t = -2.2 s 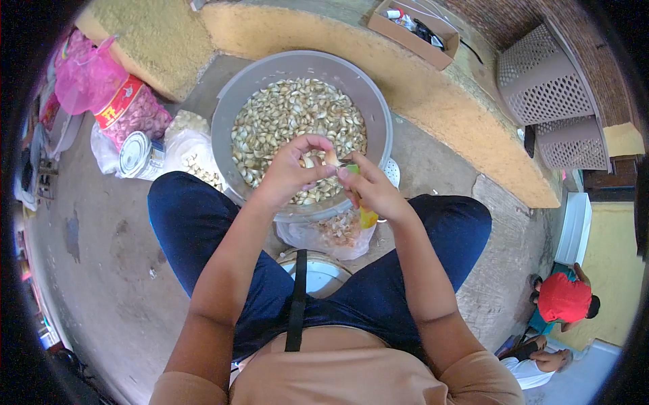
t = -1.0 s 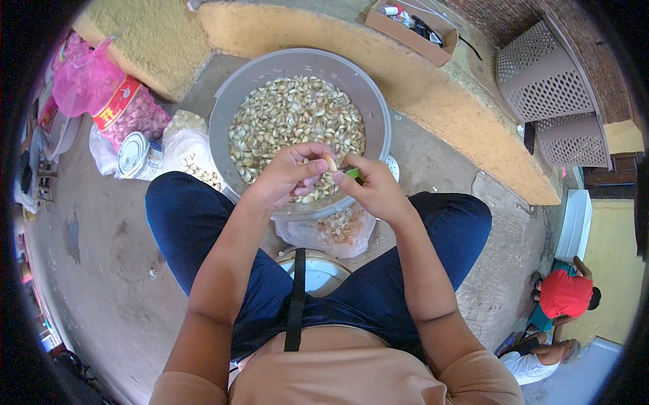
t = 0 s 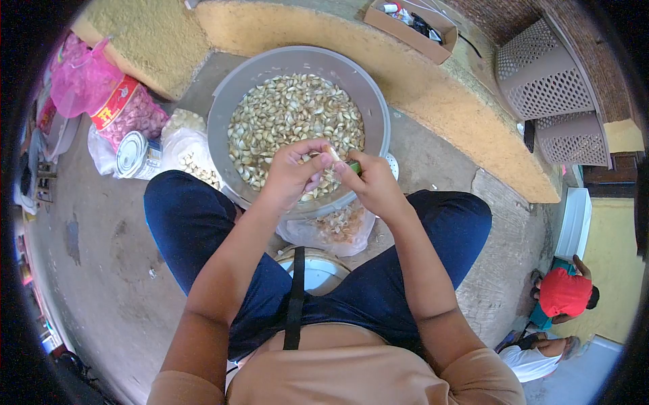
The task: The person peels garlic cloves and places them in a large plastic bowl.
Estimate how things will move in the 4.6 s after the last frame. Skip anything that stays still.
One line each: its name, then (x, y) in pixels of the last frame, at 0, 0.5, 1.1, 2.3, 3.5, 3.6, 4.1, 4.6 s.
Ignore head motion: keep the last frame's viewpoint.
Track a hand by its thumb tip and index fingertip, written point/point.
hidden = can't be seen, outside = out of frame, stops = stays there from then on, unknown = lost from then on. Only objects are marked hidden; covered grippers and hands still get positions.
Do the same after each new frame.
green and yellow paring knife: (354, 168) (353, 164) (364, 165) (367, 163) (358, 164) stops
right hand: (336, 168)/(346, 167) (334, 159)/(346, 168) (337, 164)/(342, 148) (343, 160)/(343, 146) (333, 158)/(340, 153) (336, 160)/(341, 155) stops

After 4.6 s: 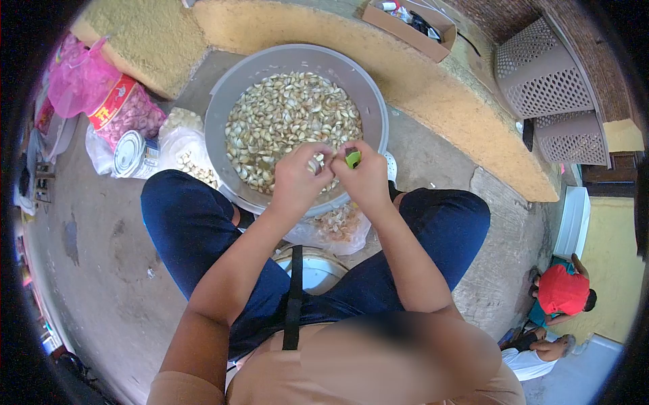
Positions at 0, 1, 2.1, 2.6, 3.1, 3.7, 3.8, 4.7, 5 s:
green and yellow paring knife: (353, 160) (360, 161) (360, 161) (358, 160) (362, 174) (362, 168) (362, 166) (357, 164) (356, 166)

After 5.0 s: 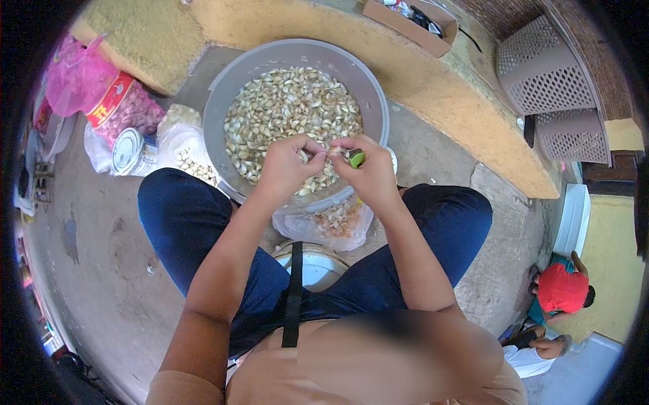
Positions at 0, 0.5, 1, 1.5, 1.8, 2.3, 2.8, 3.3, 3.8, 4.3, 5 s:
green and yellow paring knife: (357, 161) (358, 163) (356, 169) (356, 162) (356, 162) (353, 164) (352, 176) (357, 160) (358, 171) (350, 163) (353, 168)
left hand: (323, 158)/(320, 155) (323, 153)/(323, 154) (319, 146)/(322, 148) (326, 152)/(325, 148) (324, 149)/(325, 145) (322, 156)/(317, 153) (309, 144)/(309, 147) (323, 150)/(320, 150) (320, 150)/(319, 150) (326, 159)/(330, 147) (320, 151)/(319, 148)
right hand: (335, 159)/(338, 145) (334, 158)/(333, 145) (329, 156)/(333, 148) (327, 163)/(335, 152) (327, 160)/(335, 151) (327, 166)/(334, 153) (328, 154)/(328, 145) (329, 157)/(334, 141) (335, 151)/(335, 142) (329, 166)/(330, 150) (327, 159)/(330, 156)

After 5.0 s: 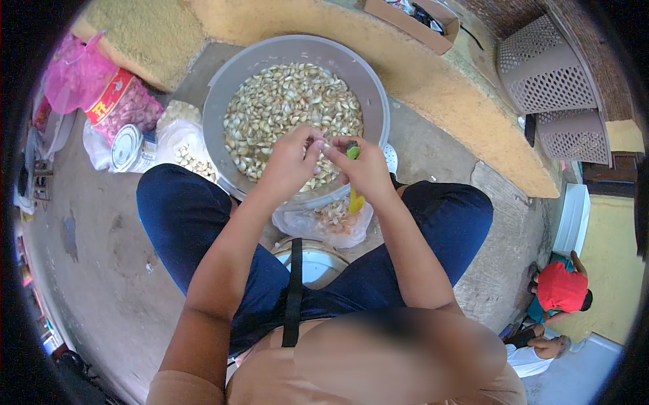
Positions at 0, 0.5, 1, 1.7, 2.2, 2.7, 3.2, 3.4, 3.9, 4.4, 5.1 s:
green and yellow paring knife: (354, 164) (352, 173) (356, 171) (358, 172) (362, 175) (353, 176) (364, 176) (365, 177) (361, 179) (359, 181) (352, 171)
garlic clove: (326, 145) (323, 152) (325, 150) (326, 161) (329, 164) (324, 163) (331, 160) (332, 162) (332, 166) (333, 161) (338, 161)
left hand: (321, 147)/(320, 144) (316, 144)/(321, 146) (320, 149)/(317, 142) (318, 160)/(317, 156) (319, 164)/(317, 157) (316, 162)/(316, 159) (322, 158)/(323, 153) (321, 169)/(320, 164) (320, 162)/(319, 162) (321, 159)/(321, 158) (332, 159)/(327, 151)
right hand: (328, 154)/(331, 152) (329, 152)/(328, 150) (329, 154)/(331, 153) (329, 166)/(329, 160) (333, 165)/(335, 163) (329, 169)/(325, 162) (336, 164)/(335, 160) (336, 169)/(337, 165) (334, 171)/(330, 163) (333, 164)/(335, 158) (340, 168)/(338, 150)

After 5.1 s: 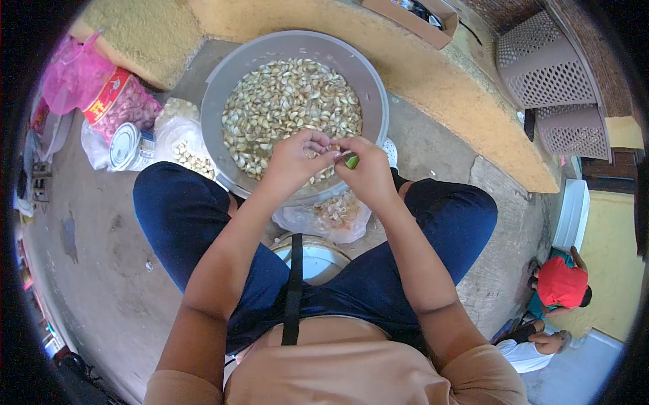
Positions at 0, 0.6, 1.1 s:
green and yellow paring knife: (352, 163) (362, 178) (385, 174)
garlic clove: (338, 154) (341, 160) (373, 137)
left hand: (332, 152)/(327, 143) (333, 158)/(335, 160) (327, 165)/(331, 165)
right hand: (340, 160)/(338, 143) (345, 166)/(341, 159) (376, 145)/(371, 136)

